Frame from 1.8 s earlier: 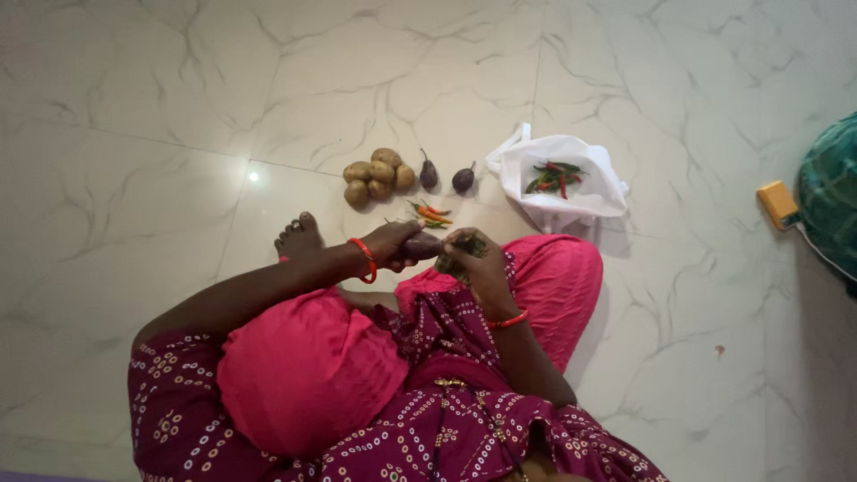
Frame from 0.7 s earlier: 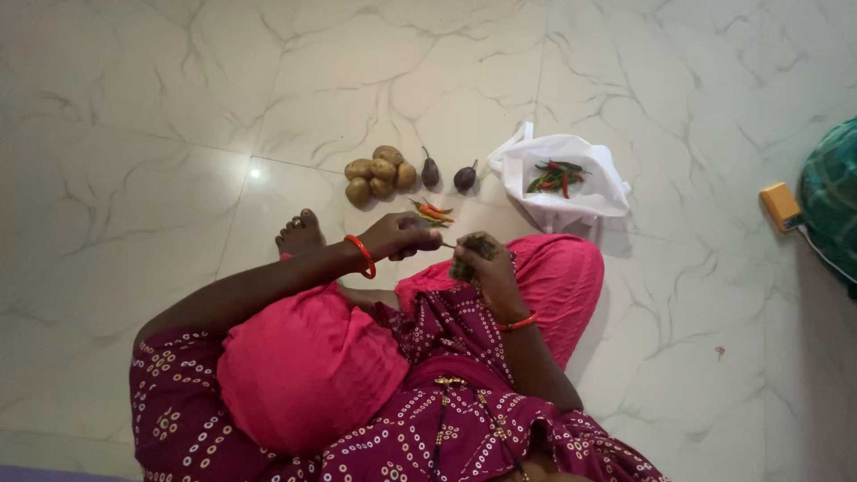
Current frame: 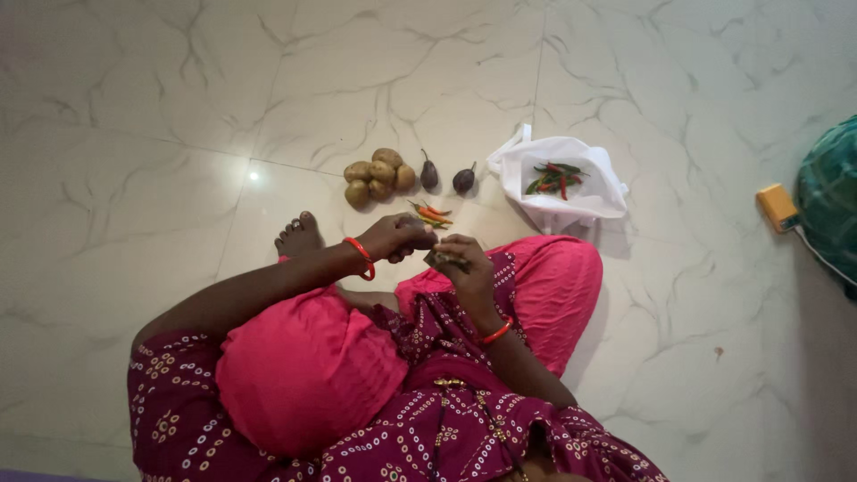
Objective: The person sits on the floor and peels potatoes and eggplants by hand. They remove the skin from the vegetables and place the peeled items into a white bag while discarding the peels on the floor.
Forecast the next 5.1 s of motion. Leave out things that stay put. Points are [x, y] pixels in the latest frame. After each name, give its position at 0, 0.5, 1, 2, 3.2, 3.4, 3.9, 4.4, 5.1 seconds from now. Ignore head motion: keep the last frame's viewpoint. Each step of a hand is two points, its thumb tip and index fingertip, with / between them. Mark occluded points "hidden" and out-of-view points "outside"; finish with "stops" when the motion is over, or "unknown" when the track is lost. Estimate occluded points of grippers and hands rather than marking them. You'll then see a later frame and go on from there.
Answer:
small purple eggplant: [414, 229] [415, 231] [416, 232] [423, 239] [468, 236] [480, 219] [449, 207] [454, 186] [441, 178]
crumpled olive-green cloth: [449, 260] [448, 262] [454, 263] [451, 267] [466, 262] [475, 246] hidden hidden hidden
white cloth bag: [562, 181] [562, 181] [562, 181] [562, 181] [562, 181] [562, 181] [562, 181] [562, 181] [578, 194]
left hand: [429, 230]/[425, 239] [430, 230]/[428, 243] [433, 238]/[421, 240] [437, 252]/[430, 235] [425, 251]/[411, 236] [423, 250]/[413, 236] [423, 255]/[417, 249] [423, 266]/[420, 257] [418, 272]/[415, 265]
right hand: [439, 258]/[439, 246] [444, 253]/[445, 240] [443, 256]/[446, 246] [449, 257]/[450, 250] [470, 238]/[466, 237] [478, 221]/[481, 219] [440, 209]/[457, 202] [449, 182]/[456, 181] [535, 231]/[535, 220]

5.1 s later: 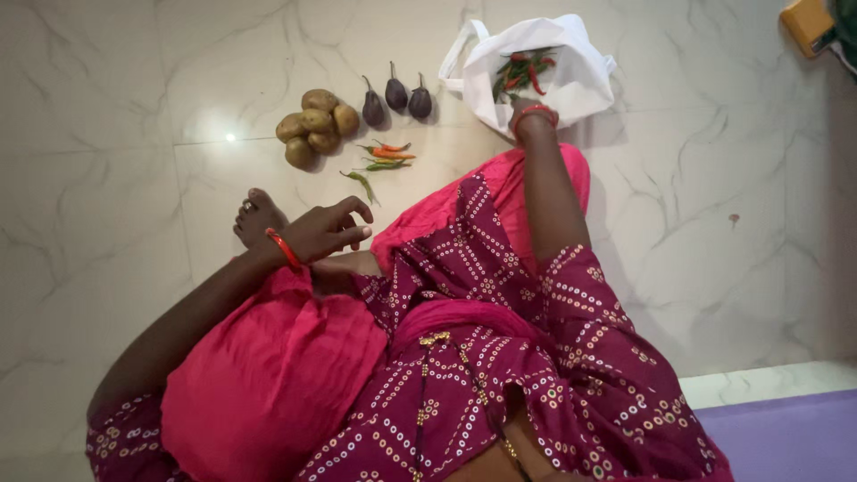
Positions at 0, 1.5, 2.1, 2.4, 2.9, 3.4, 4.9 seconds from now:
small reddish-purple eggplant: hidden hidden [455, 118] [366, 175] [304, 167] [274, 152] [342, 209]
crumpled olive-green cloth: hidden hidden [461, 156] [395, 183] [399, 197] [389, 229] hidden
left hand: [368, 232]/[366, 222] [362, 244]/[361, 224] [360, 231]/[362, 212] [344, 192]/[345, 155] [280, 159]/[316, 153] [260, 166]/[271, 131] [345, 188]/[363, 212]
right hand: [515, 124]/[514, 109] [529, 86]/[538, 69] [474, 117]/[449, 116] [367, 191]/[371, 152] [399, 157]/[382, 165] [383, 224]/[372, 213] [328, 227]/[315, 191]

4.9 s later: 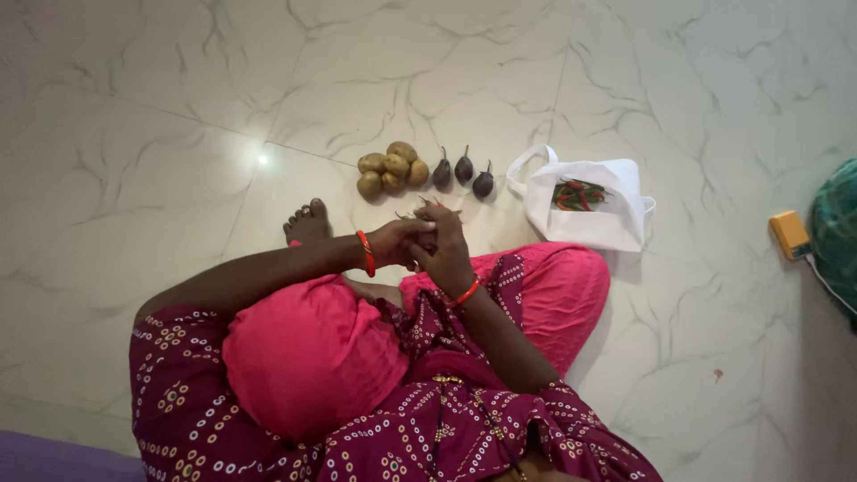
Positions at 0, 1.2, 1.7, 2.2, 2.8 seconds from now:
small reddish-purple eggplant: [426, 237] [425, 239] [423, 235] [440, 230] [448, 236]
crumpled olive-green cloth: hidden hidden hidden [431, 243] [448, 260]
left hand: [429, 224]/[433, 248] [430, 228]/[437, 215] [430, 225]/[432, 208] [429, 215]/[434, 227] [434, 224]/[430, 224]
right hand: [412, 246]/[424, 212] [421, 251]/[416, 215] [420, 248]/[419, 215] [435, 237]/[437, 214] [466, 225]/[441, 222]

